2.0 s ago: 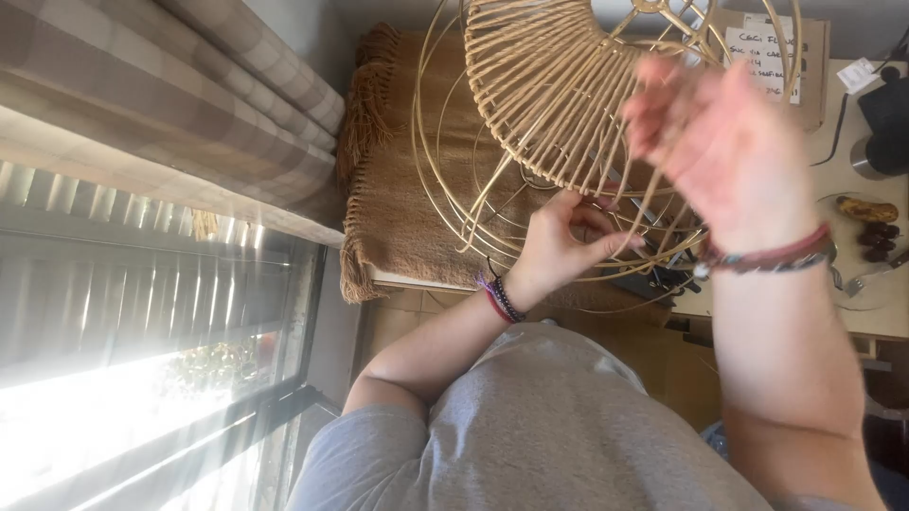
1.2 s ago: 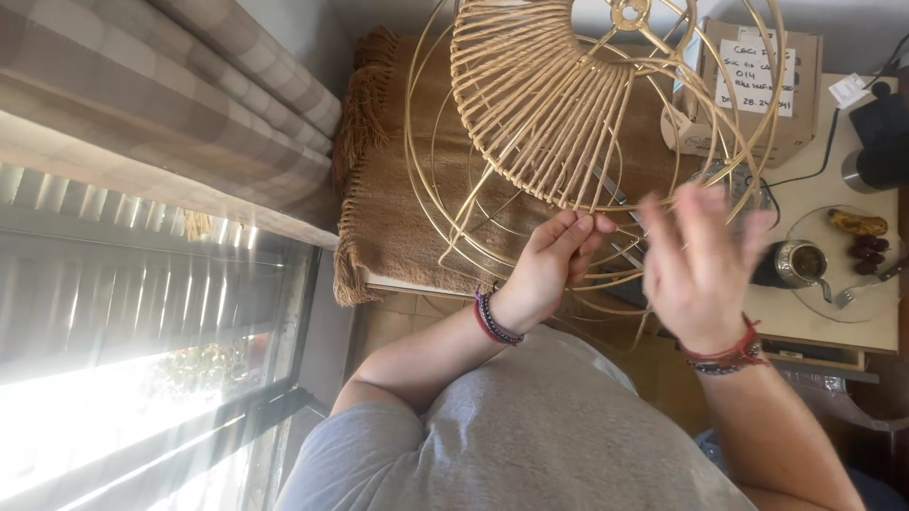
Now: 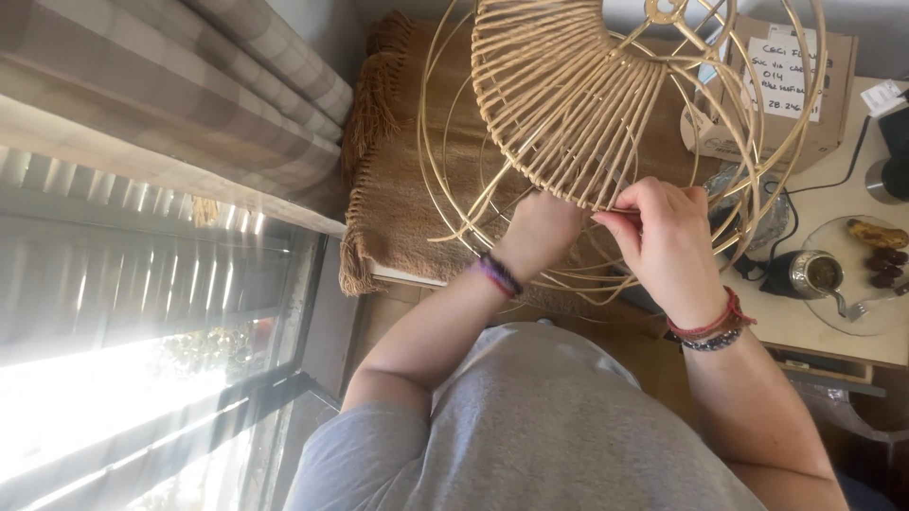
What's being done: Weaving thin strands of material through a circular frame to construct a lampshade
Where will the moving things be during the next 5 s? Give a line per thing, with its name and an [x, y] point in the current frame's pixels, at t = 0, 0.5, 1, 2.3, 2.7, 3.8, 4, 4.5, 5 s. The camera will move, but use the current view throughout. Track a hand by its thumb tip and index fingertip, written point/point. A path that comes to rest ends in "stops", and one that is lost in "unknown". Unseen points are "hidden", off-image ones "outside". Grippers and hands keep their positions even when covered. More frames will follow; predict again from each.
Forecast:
black binder clip: hidden hidden hidden hidden hidden outside [710, 265] [689, 220] [627, 216]
long tan weaving cord: [739, 156] [770, 165] [728, 167] [834, 318] [790, 235] [771, 214] [786, 195] [854, 224] [832, 215]
left hand: [577, 215]/[570, 232] [652, 214]/[654, 185] [587, 198]/[657, 213] [624, 208]/[639, 219] [657, 212]/[659, 231] [636, 209]/[620, 232] [631, 210]/[617, 230] [634, 165]/[611, 186] [628, 163]/[605, 180]
right hand: [596, 213]/[621, 209] [631, 212]/[657, 195] [681, 246]/[704, 254] [735, 297]/[738, 302] [705, 277]/[705, 294] [908, 386]/outside [680, 245]/[690, 251] [700, 227]/[694, 230] [628, 243]/[631, 217]

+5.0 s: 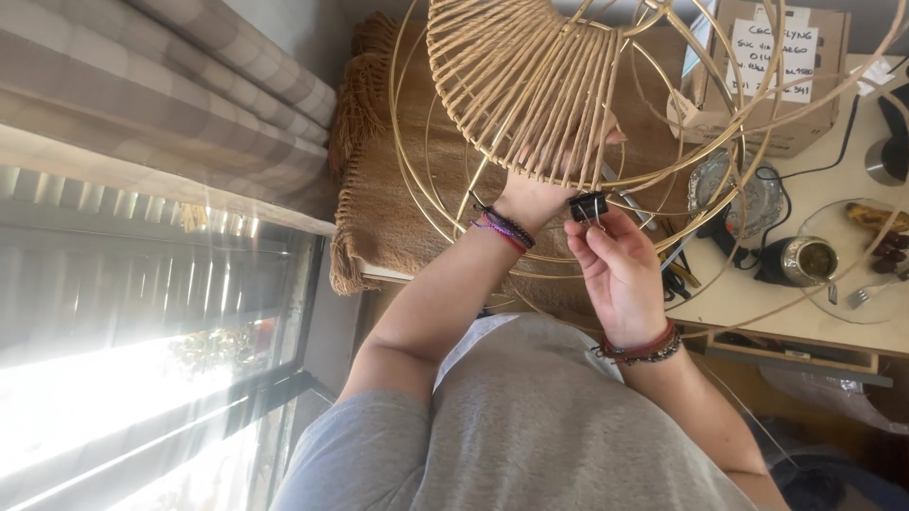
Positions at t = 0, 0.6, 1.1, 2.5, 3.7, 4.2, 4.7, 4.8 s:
black binder clip: [588, 207] [593, 181] [530, 209] stops
long tan weaving cord: [795, 199] [782, 205] [735, 221] [733, 270] [741, 324] [733, 355] [736, 289] [823, 449]
left hand: [593, 154]/[572, 172] [582, 175]/[562, 184] [607, 279]/[592, 264] [730, 320]/[707, 331] [732, 385]/[732, 382] [706, 420]/[740, 383] [577, 346]/[567, 348] [616, 383]/[615, 345]
right hand: [591, 234]/[593, 208] [596, 200]/[597, 188] [777, 278]/[774, 265] [769, 273]/[687, 246] [760, 288]/[743, 280] [715, 368]/[696, 373] unknown

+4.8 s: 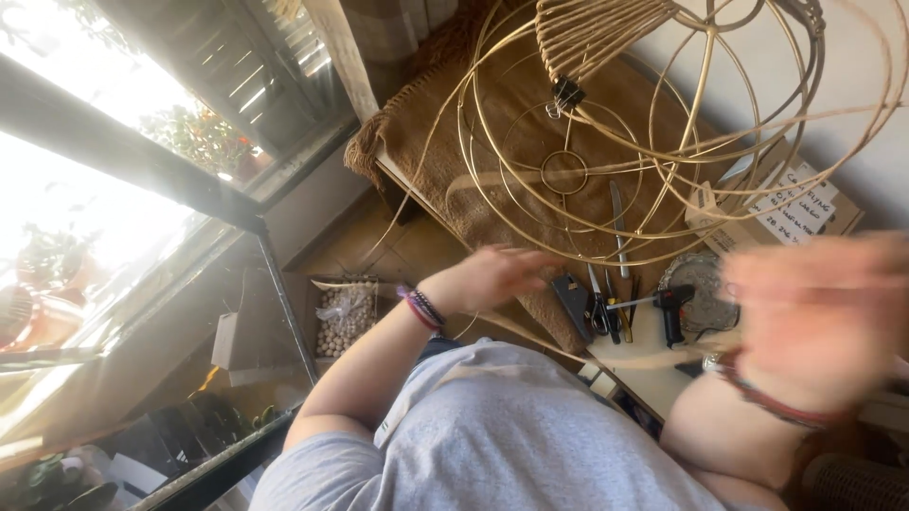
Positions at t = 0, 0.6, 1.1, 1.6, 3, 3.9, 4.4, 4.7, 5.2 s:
long tan weaving cord: [668, 352] [695, 267] [702, 238] [666, 240] [633, 252] [623, 232] [722, 174] [709, 176] [710, 196]
left hand: [537, 288]/[553, 267] [574, 328]/[616, 294] [575, 314]/[618, 258] [577, 309]/[611, 270] [559, 294]/[584, 290] [536, 261]/[545, 276] [512, 139]/[507, 132] [526, 128]/[538, 109] [516, 95]/[507, 107]
right hand: [840, 288]/[800, 292] [639, 288]/[621, 290] [669, 263]/[646, 270] [617, 259]/[603, 258] [608, 256]/[588, 267] [587, 235]/[595, 205] [809, 135]/[816, 131] [833, 124]/[812, 117] [832, 253]/[817, 245]

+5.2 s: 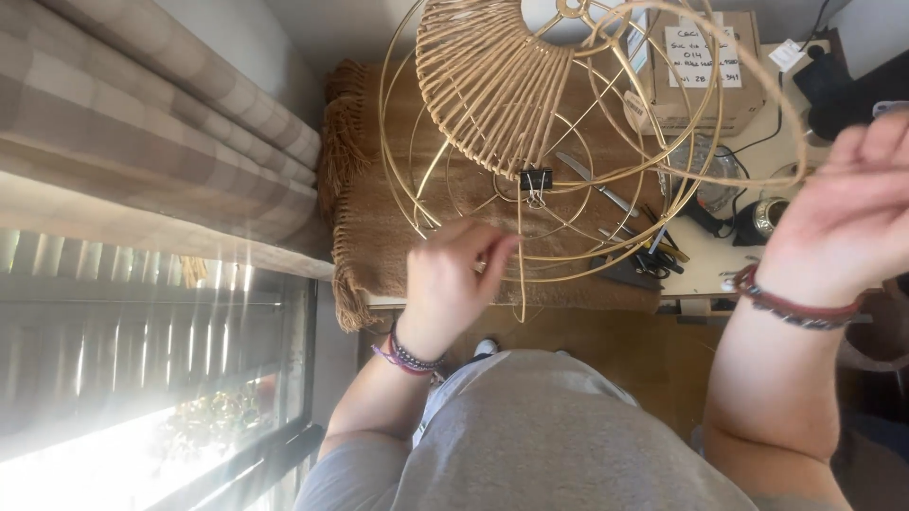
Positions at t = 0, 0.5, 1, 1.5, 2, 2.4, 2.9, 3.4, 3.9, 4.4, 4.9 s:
long tan weaving cord: [753, 182] [705, 172] [774, 197] [783, 272] [733, 301] [745, 273] [703, 301] [720, 275] [715, 288] [703, 296] [694, 329]
left hand: [517, 236]/[510, 244] [747, 213]/[772, 238] [664, 270]/[647, 278] [757, 304]/[725, 337] [697, 339]/[708, 350] [705, 332]/[709, 311] [628, 335]/[618, 345] [618, 319]/[609, 314] [585, 330]/[575, 321] [559, 336]/[584, 310] [680, 358]/[668, 285]
right hand: outside/[901, 168] [712, 264]/[693, 253] outside [866, 159]/[770, 174] [746, 258]/[697, 224] [755, 281]/[736, 287] [885, 226]/[814, 239] outside/[880, 190] outside [894, 186]/[889, 218] [803, 250]/[786, 279]

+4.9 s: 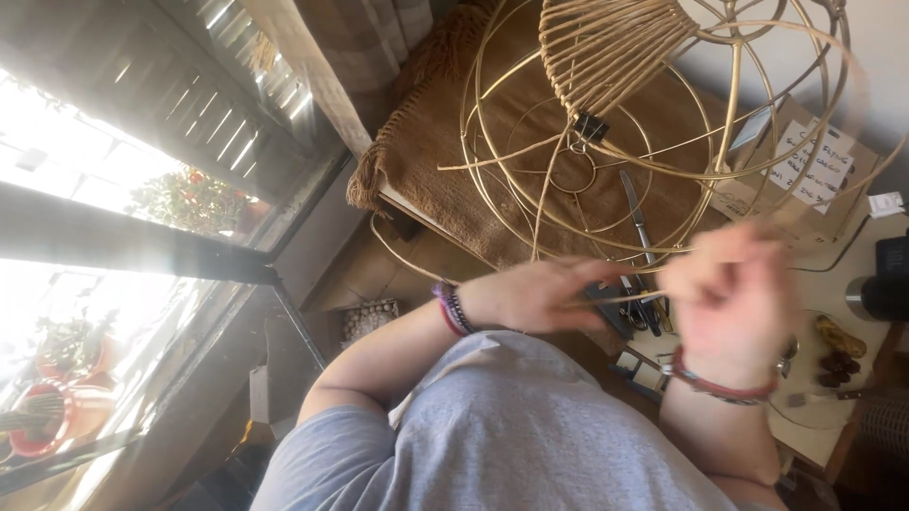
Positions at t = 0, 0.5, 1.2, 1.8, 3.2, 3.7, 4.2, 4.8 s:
long tan weaving cord: [632, 297] [613, 262] [631, 307] [641, 305] [818, 186] [775, 269] [678, 248] [665, 261]
left hand: [604, 328]/[636, 268] [609, 288]/[608, 290] [511, 284]/[506, 278] [627, 338]/[613, 337] outside [791, 195]/[808, 201] [562, 279]/[575, 282] [536, 279]/[542, 282]
right hand: [766, 246]/[735, 269] [684, 185]/[661, 208] unknown

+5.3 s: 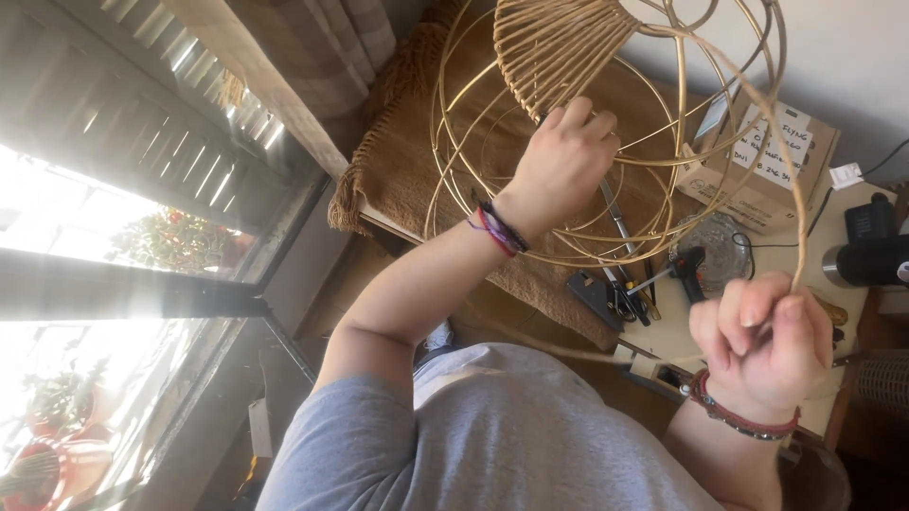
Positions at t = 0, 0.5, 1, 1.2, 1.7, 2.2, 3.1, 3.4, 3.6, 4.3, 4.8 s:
long tan weaving cord: [798, 255] [752, 277] [676, 278] [633, 197] [626, 222] [625, 259] [646, 249] [648, 258] [648, 260] [587, 287] [579, 314]
partly woven gold wire lampshade frame: [604, 99] [606, 106] [604, 109] [604, 109] [604, 109] [604, 109] [603, 137] [591, 123] [591, 113] [590, 96] [590, 96]
left hand: [588, 150]/[594, 157] [622, 155]/[609, 163] [600, 144]/[616, 168] [642, 262]/[628, 233] [605, 257]/[599, 268] [578, 270]/[640, 234] [587, 290]/[584, 267] [578, 263]/[574, 258] [583, 255]/[571, 252] [464, 194]/[447, 191] [493, 189]/[494, 214]
right hand: [794, 300]/[745, 324] [730, 313]/[695, 332] [658, 280]/[632, 291] [579, 283]/[586, 287] [668, 214]/[613, 209] [602, 312]/[604, 349] [796, 91]/[764, 107] [824, 97]/[773, 120] [782, 126]/[737, 148] [698, 137]/[679, 148] [677, 134]/[660, 143]

